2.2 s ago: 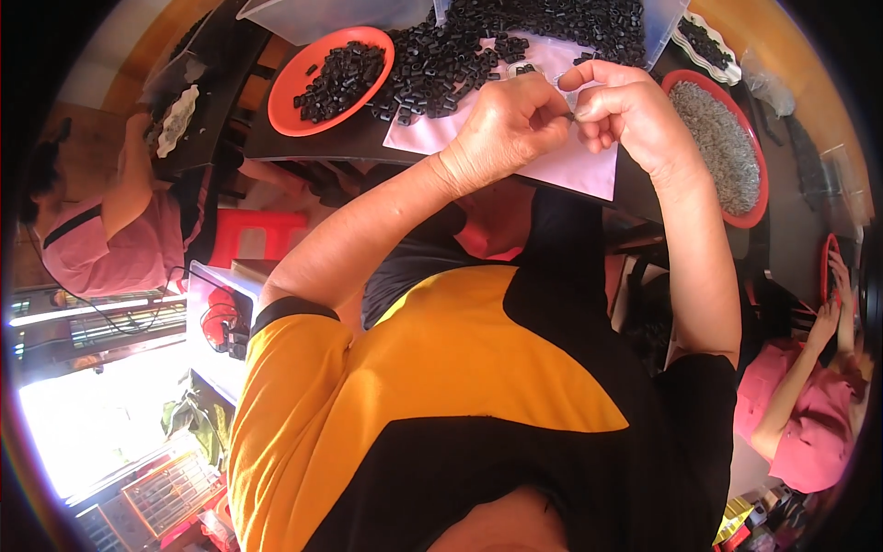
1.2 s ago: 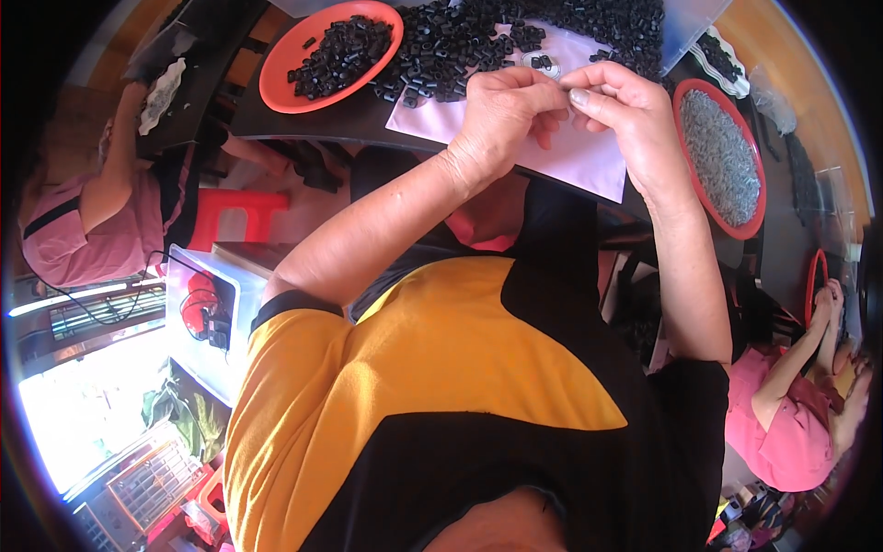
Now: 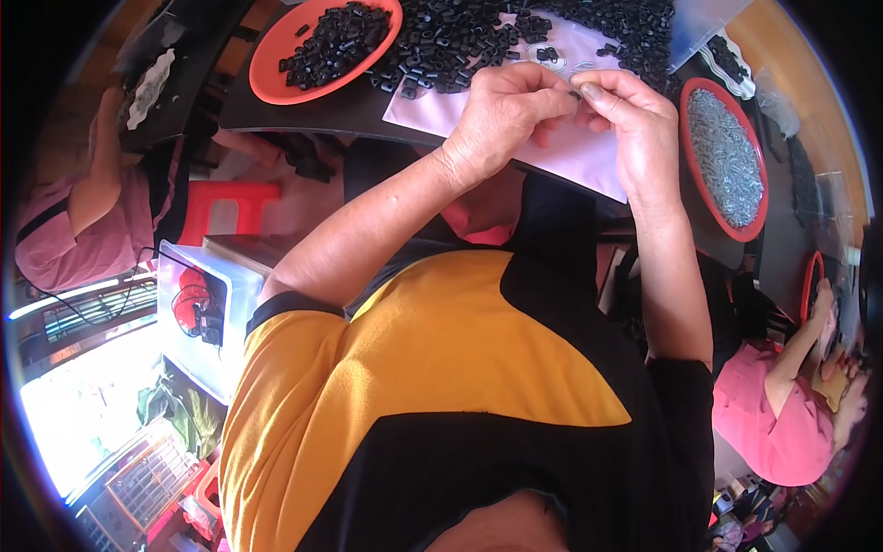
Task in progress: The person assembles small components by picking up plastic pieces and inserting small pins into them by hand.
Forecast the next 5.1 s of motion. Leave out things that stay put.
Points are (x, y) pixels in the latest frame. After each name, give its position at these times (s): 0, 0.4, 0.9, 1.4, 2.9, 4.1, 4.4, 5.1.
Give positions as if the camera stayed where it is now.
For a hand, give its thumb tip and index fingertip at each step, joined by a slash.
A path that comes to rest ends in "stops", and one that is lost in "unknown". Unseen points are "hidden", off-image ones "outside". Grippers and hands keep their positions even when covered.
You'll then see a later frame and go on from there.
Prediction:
small black plastic piece: (575, 95) (571, 90) (566, 100) (562, 109) (552, 90) (559, 100) (558, 95) hidden
left hand: (571, 102)/(569, 102) (566, 95)/(566, 98) (569, 111)/(574, 117) (557, 115)/(559, 118) (546, 93)/(549, 96) (549, 105)/(553, 105) (551, 106)/(553, 106) (524, 86)/(534, 83)
right hand: (588, 87)/(577, 81) (580, 96)/(569, 80) (577, 126)/(578, 103) (611, 55)/(604, 50) (559, 78)/(558, 72) (575, 92)/(558, 84) (569, 95)/(554, 82) (529, 90)/(516, 72)

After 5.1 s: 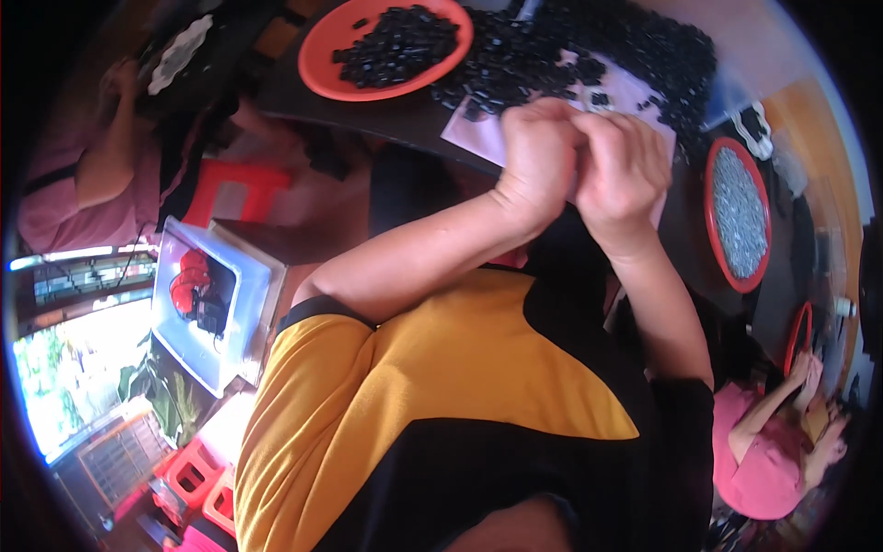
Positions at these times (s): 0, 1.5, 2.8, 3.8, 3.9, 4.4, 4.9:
small black plastic piece: hidden (599, 98) hidden (606, 100) (607, 100) (620, 124) (623, 133)
thin metal pin: hidden hidden (654, 127) (633, 117) (637, 118) (634, 112) (630, 116)
left hand: (580, 128)/(590, 128) (593, 90)/(600, 90) (591, 94)/(593, 87) (593, 105)/(608, 99) (600, 108)/(613, 97) (613, 125)/(617, 102) (616, 136)/(619, 106)
right hand: (587, 135)/(583, 118) (648, 141)/(643, 129) (662, 133)/(664, 131) (644, 128)/(644, 117) (643, 127)/(643, 114) stops

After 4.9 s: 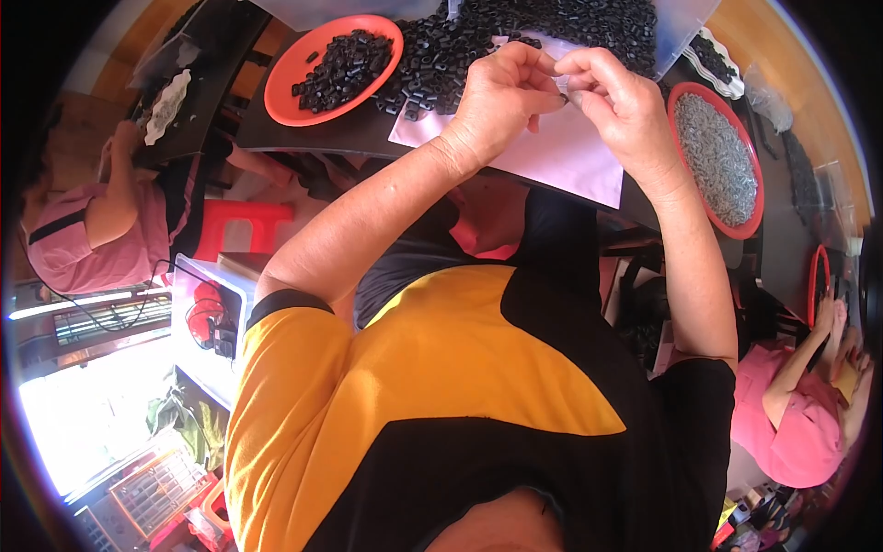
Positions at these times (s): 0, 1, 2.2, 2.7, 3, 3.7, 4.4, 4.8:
small black plastic piece: (564, 98) (557, 112) (547, 95) (545, 100) (551, 100) (554, 98) hidden hidden
left hand: (557, 102)/(554, 73) (550, 118)/(553, 117) (538, 99)/(540, 100) (541, 103)/(542, 107) (545, 105)/(546, 108) (547, 108)/(547, 112) (532, 97)/(538, 95) (435, 55)/(442, 58)
right hand: (579, 89)/(566, 69) (606, 79)/(596, 73) (560, 83)/(549, 69) (562, 97)/(537, 84) (567, 98)/(542, 84) (564, 89)/(539, 73) (529, 97)/(517, 78) (562, 68)/(545, 50)

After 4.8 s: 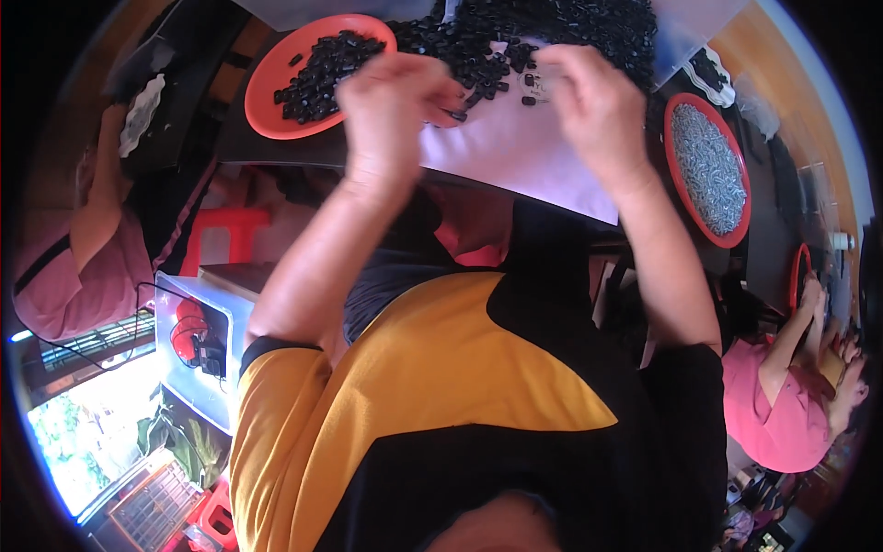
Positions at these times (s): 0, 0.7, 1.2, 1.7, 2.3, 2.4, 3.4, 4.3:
small black plastic piece: hidden hidden hidden hidden hidden hidden (542, 104) (566, 104)
left hand: (435, 65)/(441, 68) (517, 102)/(520, 92) (532, 106)/(529, 98) (527, 103)/(524, 95) (576, 77)/(569, 86) (576, 77)/(568, 87) (538, 110)/(526, 99) (557, 103)/(556, 114)
right hand: (565, 82)/(550, 63) (586, 123)/(588, 116) (589, 109)/(594, 104) (582, 105)/(583, 98) (588, 83)/(575, 70) (590, 84)/(578, 71) (584, 97)/(581, 96) (577, 107)/(569, 98)

